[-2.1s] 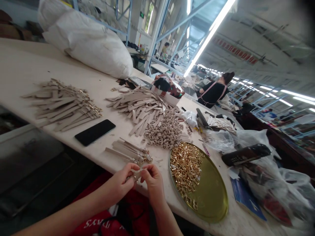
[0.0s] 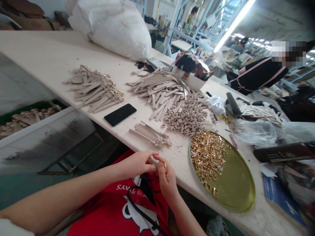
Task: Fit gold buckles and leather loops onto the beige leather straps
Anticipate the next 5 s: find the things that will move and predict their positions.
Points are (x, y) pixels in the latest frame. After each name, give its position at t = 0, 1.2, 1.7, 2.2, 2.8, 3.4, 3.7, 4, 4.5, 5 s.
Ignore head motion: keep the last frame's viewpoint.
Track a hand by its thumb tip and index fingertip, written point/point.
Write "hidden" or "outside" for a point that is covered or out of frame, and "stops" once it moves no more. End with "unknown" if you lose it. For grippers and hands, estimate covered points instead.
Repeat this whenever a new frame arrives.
bunch of buckled beige straps: (151, 136) (113, 118) hidden hidden hidden hidden hidden hidden hidden hidden
beige leather strap: hidden hidden hidden hidden (153, 90) (157, 140) (150, 140) (151, 129) (145, 120) (144, 126)
small beige leather loop: hidden hidden hidden hidden hidden hidden hidden (163, 133) (167, 134) (169, 135)
left hand: (156, 168)/(161, 156) (109, 125)/(110, 118) unknown

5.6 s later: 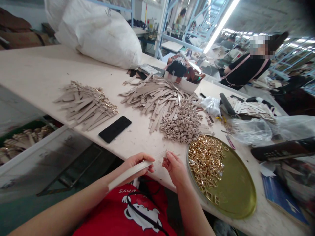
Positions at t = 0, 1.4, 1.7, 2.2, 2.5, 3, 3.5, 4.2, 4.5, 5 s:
beige leather strap: (135, 170) (150, 162) (148, 161) (157, 158) (155, 156) (153, 158) (161, 153) (153, 154) (155, 159) (153, 156)
small beige leather loop: (165, 156) (155, 160) hidden hidden hidden hidden hidden hidden hidden hidden
gold buckle: hidden hidden hidden hidden hidden (199, 147) (174, 149) (164, 151) (164, 151) (163, 155)
left hand: (151, 169)/(152, 161) (157, 160)/(157, 155) (157, 158)/(153, 161) (166, 156)/(161, 161) (165, 153)/(162, 157) (162, 156)/(160, 160) (173, 152)/(169, 152) (163, 149)/(158, 154) (166, 152)/(162, 156) (163, 154)/(159, 157)
right hand: (167, 153)/(166, 156) (157, 160)/(154, 163) (202, 153)/(200, 152) (201, 148)/(200, 148) (200, 145)/(198, 148) (200, 147)/(198, 148) (177, 149)/(177, 152) (165, 152)/(164, 158) (167, 153)/(164, 158) (165, 158)/(164, 158)

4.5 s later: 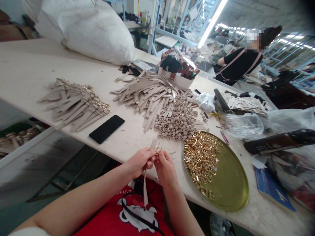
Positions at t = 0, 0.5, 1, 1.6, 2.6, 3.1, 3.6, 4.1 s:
beige leather strap: (148, 159) (146, 156) (146, 154) (146, 159) (150, 165) (147, 146) (142, 150) (141, 154)
gold buckle: (157, 151) (156, 154) (161, 151) (157, 153) (148, 165) (144, 146) (138, 150) (137, 154)
small beige leather loop: hidden hidden hidden hidden hidden hidden (160, 135) (157, 146)
left hand: (159, 151)/(155, 155) (157, 154)/(152, 157) (153, 154)/(152, 158) (153, 159)/(151, 163) (153, 167)/(148, 172) (152, 145)/(150, 149) (147, 149)/(145, 152) (146, 152)/(144, 155)
right hand: (161, 152)/(158, 157) (159, 157)/(158, 157) (163, 153)/(164, 149) (159, 153)/(160, 156) (154, 164)/(156, 166) (160, 137)/(158, 137) (160, 139)/(158, 137) (160, 144)/(158, 147)

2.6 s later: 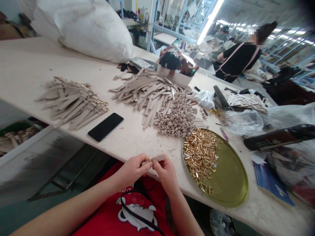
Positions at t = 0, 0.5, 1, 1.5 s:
beige leather strap: (149, 161) (146, 143) (140, 147) (140, 150)
gold buckle: (147, 161) (143, 143) (137, 147) (136, 151)
small beige leather loop: hidden hidden (159, 132) (156, 143)
left hand: (152, 164)/(147, 168) (151, 142)/(149, 146) (146, 145)/(144, 149) (145, 149)/(143, 152)
right hand: (153, 160)/(155, 163) (159, 134)/(157, 134) (159, 136)/(157, 134) (158, 141)/(157, 143)

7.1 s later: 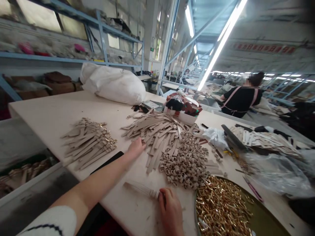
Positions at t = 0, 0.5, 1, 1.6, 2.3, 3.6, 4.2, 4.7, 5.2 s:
beige leather strap: (147, 140) (139, 191) outside (130, 227) (126, 188) (120, 227) outside (135, 233) (149, 219)
small beige leather loop: hidden hidden hidden (166, 186) (148, 216) (154, 214) (156, 224) hidden hidden
left hand: (146, 146)/(145, 143) (132, 205)/(130, 206) outside/(142, 235) (143, 214)/(148, 211) (127, 178)/(125, 173) (143, 214)/(141, 213) outside/(150, 226) unknown
right hand: (162, 193)/(159, 193) (169, 195)/(168, 188) (161, 200)/(160, 195) (168, 186)/(168, 185) (150, 216)/(152, 210) (155, 215)/(157, 208) (156, 227)/(156, 219) (188, 211)/(189, 202) (198, 195)/(198, 199)

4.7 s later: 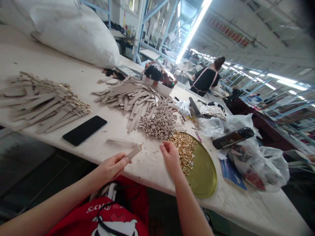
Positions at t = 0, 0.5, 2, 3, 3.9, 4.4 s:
beige leather strap: (122, 163) (132, 155) (127, 164) (125, 167) (129, 168) (131, 168)
gold buckle: hidden (167, 140) (127, 162) (125, 165) (128, 165) (131, 164)
right hand: (160, 147)/(161, 143) (167, 140)/(166, 143) (133, 161)/(131, 164) (129, 168)/(131, 164) (132, 170)/(134, 165) (135, 166)/(134, 167)

